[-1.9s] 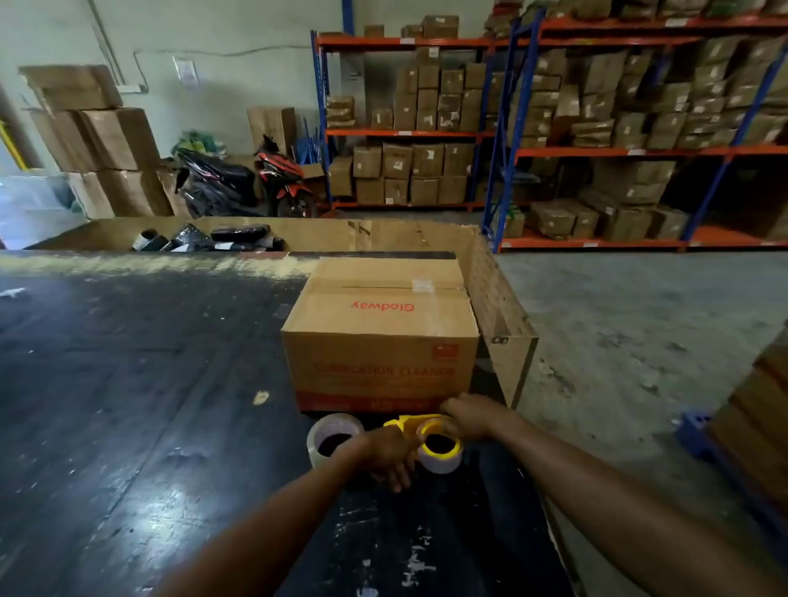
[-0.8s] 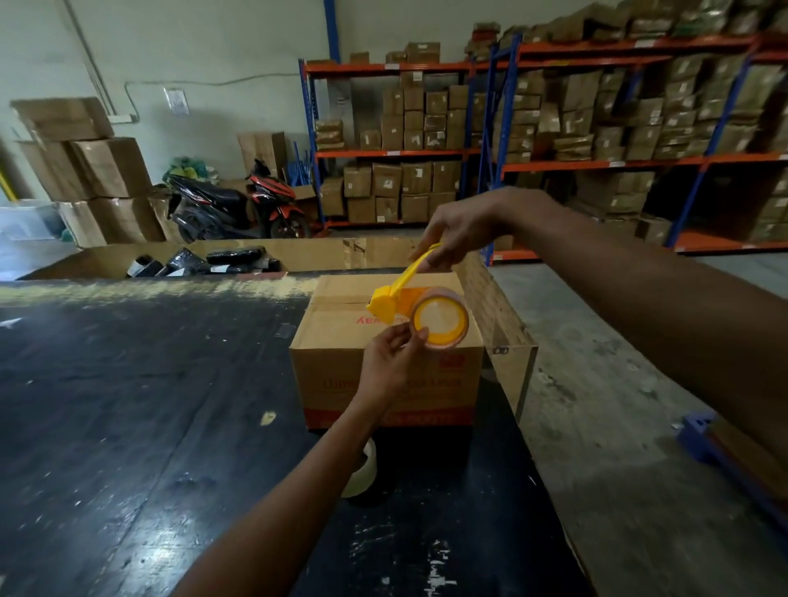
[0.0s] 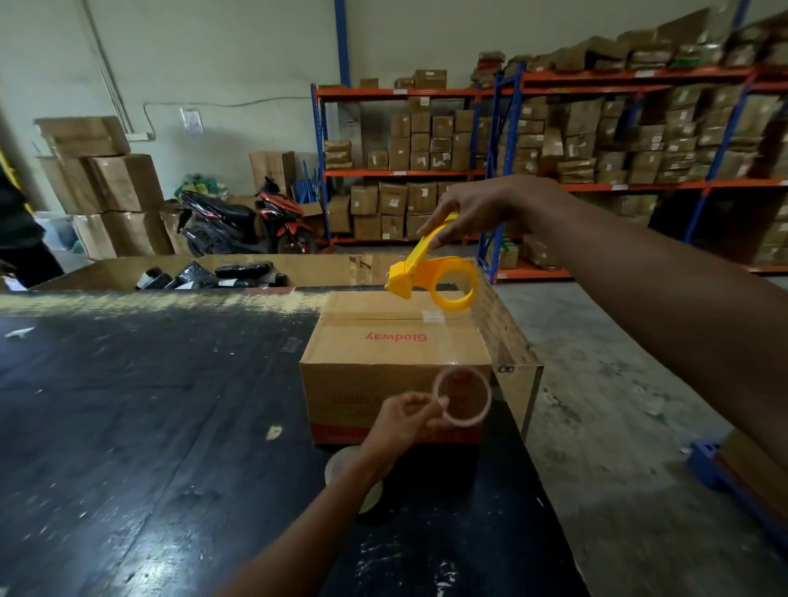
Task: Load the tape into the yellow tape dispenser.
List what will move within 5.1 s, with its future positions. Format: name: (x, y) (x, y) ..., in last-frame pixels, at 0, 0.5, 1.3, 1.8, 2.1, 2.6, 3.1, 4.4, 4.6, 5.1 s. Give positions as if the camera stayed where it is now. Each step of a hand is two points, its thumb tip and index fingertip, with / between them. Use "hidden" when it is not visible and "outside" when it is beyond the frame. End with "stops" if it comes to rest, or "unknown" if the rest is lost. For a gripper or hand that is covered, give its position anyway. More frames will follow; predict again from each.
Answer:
yellow tape dispenser: (425, 272) (421, 282) (399, 293) (394, 283) (390, 280) (390, 277) (399, 269) (419, 277) stops
empty white tape core: (462, 395) (455, 482) stops
full roll of clear tape: (351, 478) (351, 478) (352, 475) (385, 381) (397, 306) (404, 302) (415, 291) (439, 304) stops
left hand: (443, 400)/(445, 403) (442, 474)/(425, 494) (368, 507)/(348, 452) (412, 423)/(375, 352) (419, 344)/(379, 278) (425, 337)/(378, 282) (428, 331)/(386, 273) (397, 322)/(398, 316) (394, 304)/(394, 298) (395, 304)/(411, 326)
right hand: (428, 243)/(416, 235) (426, 252)/(411, 245) (405, 264)/(393, 256) (401, 252)/(389, 245) (404, 253)/(391, 246) (410, 246)/(400, 241) (432, 270)/(414, 254) (425, 295)/(423, 277) (429, 299)/(422, 283) (429, 293)/(418, 258)

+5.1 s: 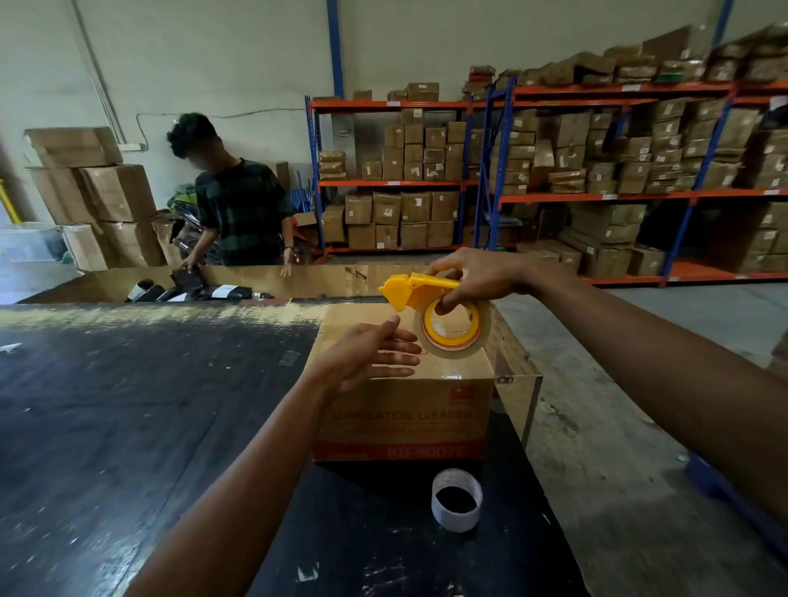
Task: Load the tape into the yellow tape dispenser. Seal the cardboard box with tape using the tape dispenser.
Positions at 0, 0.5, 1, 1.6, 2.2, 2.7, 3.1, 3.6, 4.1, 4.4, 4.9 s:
yellow tape dispenser: (425, 294) (422, 297) (420, 291) (429, 292) (429, 305) (439, 314) (445, 335) (433, 338) (430, 332) (427, 333) (428, 343)
full roll of clear tape: (452, 322) (449, 324) (444, 321) (454, 323) (460, 333) (467, 346) (467, 380) (455, 380) (450, 364) stops
left hand: (399, 319)/(414, 342) (408, 310)/(415, 333) (404, 299)/(412, 315) (397, 295)/(406, 311) (397, 302)/(405, 313) (414, 302)/(418, 310) (438, 312)/(441, 317) (427, 297)/(427, 305) (436, 307)/(430, 311) stops
right hand: (433, 309)/(420, 272) (434, 308)/(418, 271) (418, 294)/(416, 267) (423, 295)/(430, 297) (432, 320)/(422, 270) (437, 319)/(431, 275) (432, 341)/(447, 322) (420, 334)/(447, 338) (419, 331)/(440, 327) stops

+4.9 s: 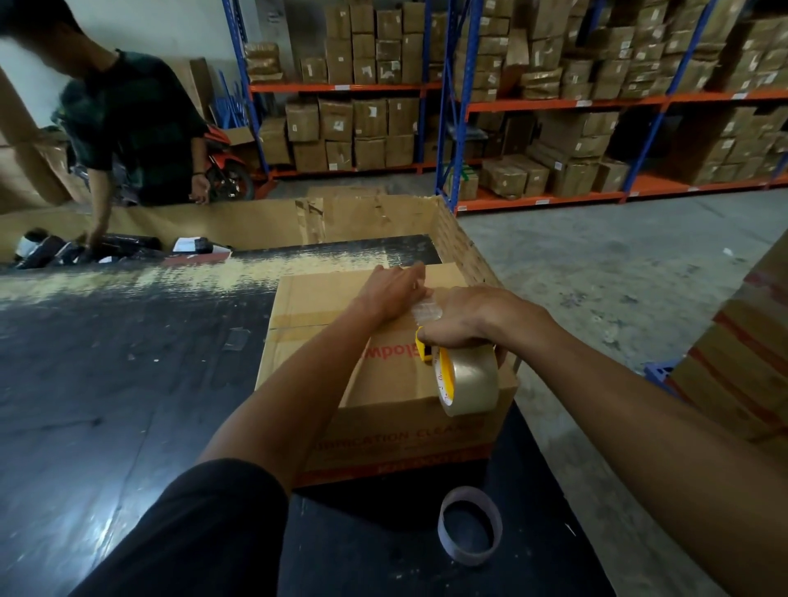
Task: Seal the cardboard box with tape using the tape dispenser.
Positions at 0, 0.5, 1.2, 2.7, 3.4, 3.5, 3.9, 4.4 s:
yellow tape dispenser: (430, 348) (433, 352) (447, 383) (459, 459) (370, 503) (350, 508) (315, 531) (314, 525)
full roll of clear tape: (465, 379) (466, 374) (481, 406) (498, 494) (408, 529) (386, 533) (346, 555) (347, 541)
left hand: (427, 282)/(415, 280) (425, 329)/(431, 294) (435, 348)/(437, 309) (453, 348)/(452, 314) (321, 338)/(314, 317) stops
right hand: (420, 332)/(443, 318) (428, 335)/(452, 319) (438, 361)/(462, 328) (469, 452)/(474, 457) (389, 505)/(379, 495) (374, 507)/(364, 498) (327, 530)/(318, 500) (342, 508)/(324, 503)

